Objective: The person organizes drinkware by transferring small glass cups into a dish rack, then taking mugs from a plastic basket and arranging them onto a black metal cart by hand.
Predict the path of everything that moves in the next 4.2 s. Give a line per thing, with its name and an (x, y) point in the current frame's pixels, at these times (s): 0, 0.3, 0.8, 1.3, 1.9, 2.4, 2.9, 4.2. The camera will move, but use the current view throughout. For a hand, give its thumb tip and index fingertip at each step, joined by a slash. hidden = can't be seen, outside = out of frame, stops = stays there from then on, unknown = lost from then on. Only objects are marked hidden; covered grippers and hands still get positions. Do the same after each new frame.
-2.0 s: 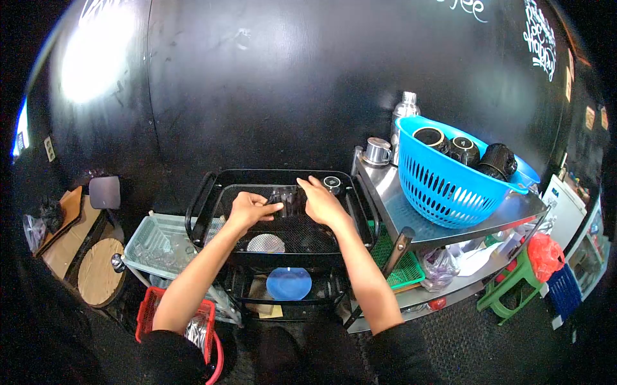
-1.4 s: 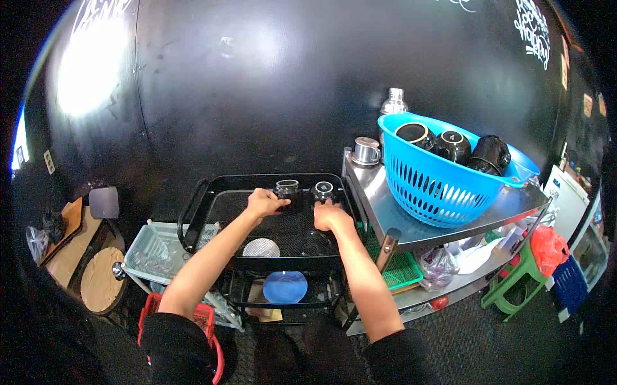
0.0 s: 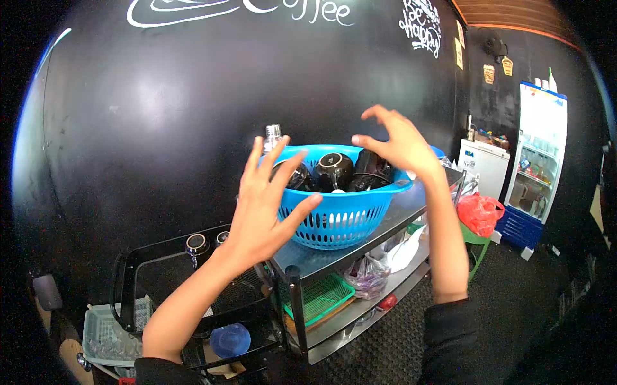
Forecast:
tall black mug: (374, 164) (373, 161) (368, 132) (162, 248) (174, 277) (170, 270) (171, 256) (172, 255)
left hand: (310, 197)/(301, 157) (310, 189)/(307, 187) (304, 193)/(304, 178) (146, 230)/(149, 199) (171, 295)/(165, 291) (189, 305)/(183, 291) (188, 294)/(178, 271) (300, 227)/(289, 187)
right hand: (356, 142)/(368, 120) (368, 172)/(357, 155) (361, 147)/(354, 110) (175, 276)/(153, 213) (174, 296)/(168, 261) (179, 263)/(179, 259) (183, 258)/(184, 257) (304, 179)/(281, 157)

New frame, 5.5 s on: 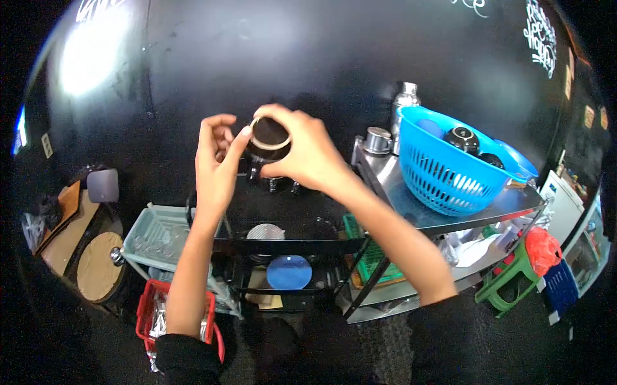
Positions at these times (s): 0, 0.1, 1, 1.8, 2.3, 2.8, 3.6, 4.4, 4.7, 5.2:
tall black mug: (268, 141) (246, 160) (248, 179) (251, 169) (243, 171) stops
tall black mug: (490, 161) (490, 161) (490, 161) (490, 161) (490, 161) (490, 161) (490, 161) (487, 161) (501, 144) (416, 109)
left hand: (246, 131)/(233, 122) (237, 154)/(225, 147) (245, 196)/(239, 173) (251, 191)/(252, 159) (257, 202)/(259, 173) (263, 207)/(271, 178) (328, 171)/(338, 146) (441, 188)/(459, 147) (443, 198)/(459, 145) (333, 147)/(312, 103)
right hand: (266, 168)/(265, 120) (244, 184)/(240, 145) (254, 193)/(251, 167) (309, 175)/(314, 162) (330, 173)/(332, 170) (302, 189)/(310, 187) (406, 140)/(418, 140) (492, 185)/(470, 160) (508, 169)/(488, 132) (406, 146)/(411, 78)

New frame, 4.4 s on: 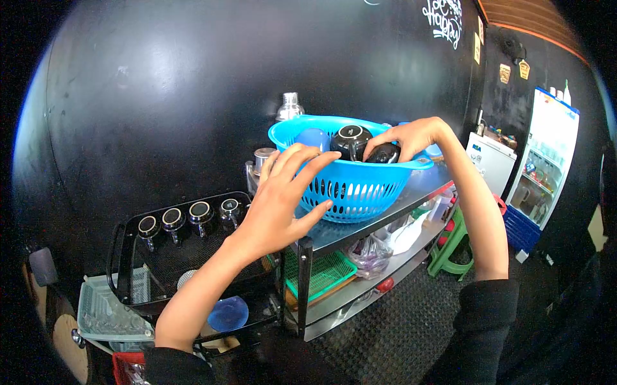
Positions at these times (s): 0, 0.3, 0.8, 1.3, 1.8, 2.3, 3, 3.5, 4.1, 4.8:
tall black mug: (384, 154) (395, 132) (257, 136) (132, 261) (136, 255) stops
round black cup: (351, 142) (351, 142) (351, 142) (351, 142) (351, 142) (351, 142) (351, 142) (352, 144) (359, 106) (161, 222)
left hand: (326, 205)/(333, 155) (332, 214)/(333, 154) (188, 200)/(161, 158) (105, 252)/(102, 250) (103, 260)/(112, 269) (101, 261)/(110, 270) (175, 214)/(162, 190) (329, 189)/(317, 152) (327, 195)/(317, 147) (126, 247)/(127, 237)
right hand: (395, 178)/(365, 157) (408, 157)/(377, 124) (254, 181)/(240, 103) (152, 276)/(123, 254) (156, 269)/(125, 246) (147, 264)/(130, 241) (302, 126)/(313, 109) (353, 148)/(338, 129) (366, 126)/(346, 90) (156, 245)/(161, 201)

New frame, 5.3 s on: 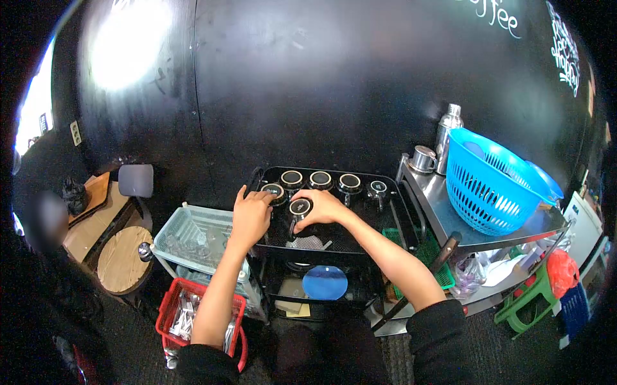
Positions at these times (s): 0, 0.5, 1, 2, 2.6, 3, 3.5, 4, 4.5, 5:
black cup with white interior: hidden hidden hidden (500, 184) (498, 180) (503, 174) (522, 168) (522, 136) (385, 182) (329, 223)
left hand: (269, 208)/(273, 196) (271, 209)/(274, 196) (302, 186)/(307, 170) unknown
right hand: (297, 231)/(295, 202) (301, 229)/(295, 198) (464, 224)/(470, 195) (510, 205)/(491, 174) (502, 198)/(498, 169) (505, 191)/(496, 169) (530, 167)/(520, 152) (537, 124)/(529, 127) (375, 203)/(385, 158) (334, 240)/(319, 216)

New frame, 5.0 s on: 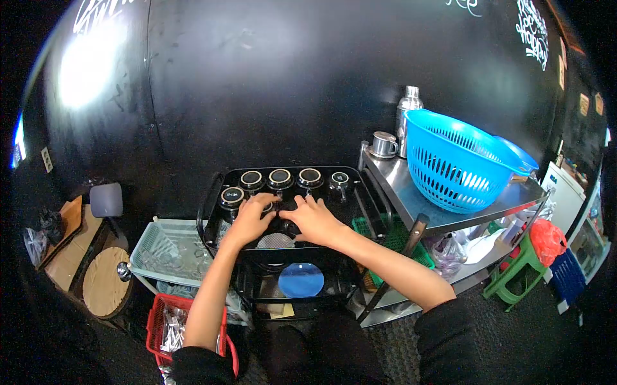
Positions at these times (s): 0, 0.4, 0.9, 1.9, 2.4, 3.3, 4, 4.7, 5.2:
black cup with white interior: (292, 219) (292, 221) (302, 210) stops
blue cup: (441, 137) (441, 137) (441, 137) (443, 146) (453, 119) (333, 208) (335, 224) (336, 213) (338, 205)
left hand: (274, 215)/(278, 199) (273, 225)/(278, 206) (290, 198)/(299, 184) (443, 161)/(444, 144) (445, 162)/(445, 143) (307, 229)/(310, 209) (311, 230)/(311, 209) (312, 231)/(312, 209) (362, 200)/(365, 164)
right hand: (299, 237)/(280, 214) (302, 232)/(283, 220) (357, 214)/(357, 190) (426, 141)/(423, 142) (441, 120)/(445, 112) (321, 225)/(338, 193) (331, 241)/(344, 207) (338, 227)/(345, 202) (460, 196)/(469, 174)

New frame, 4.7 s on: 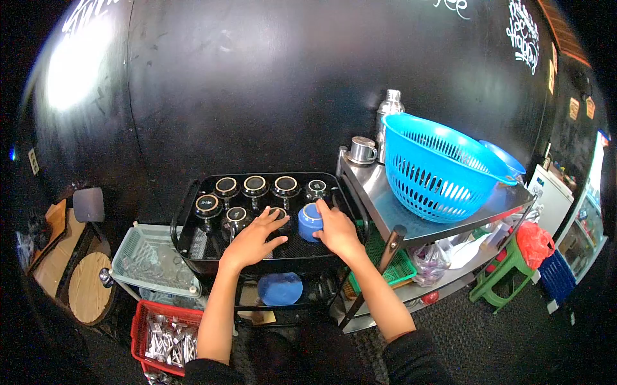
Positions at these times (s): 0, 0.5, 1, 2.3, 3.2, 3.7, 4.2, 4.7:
black cup with white interior: (456, 160) (456, 160) (450, 168) (445, 102) (309, 226) (317, 235) (319, 238) (332, 231)
left hand: (286, 240)/(286, 218) (333, 212)/(336, 173) (423, 166)/(423, 150) (407, 164)/(408, 126) (281, 225)/(285, 216) (293, 253)/(302, 236) (293, 253)/(301, 241) (296, 235)/(303, 222)
right hand: (314, 236)/(321, 210) (436, 212)/(447, 188) (441, 168)/(436, 161) (450, 77)/(438, 79) (305, 245)/(305, 210) (312, 254)/(308, 222) (319, 257)/(308, 229) (357, 243)/(355, 216)

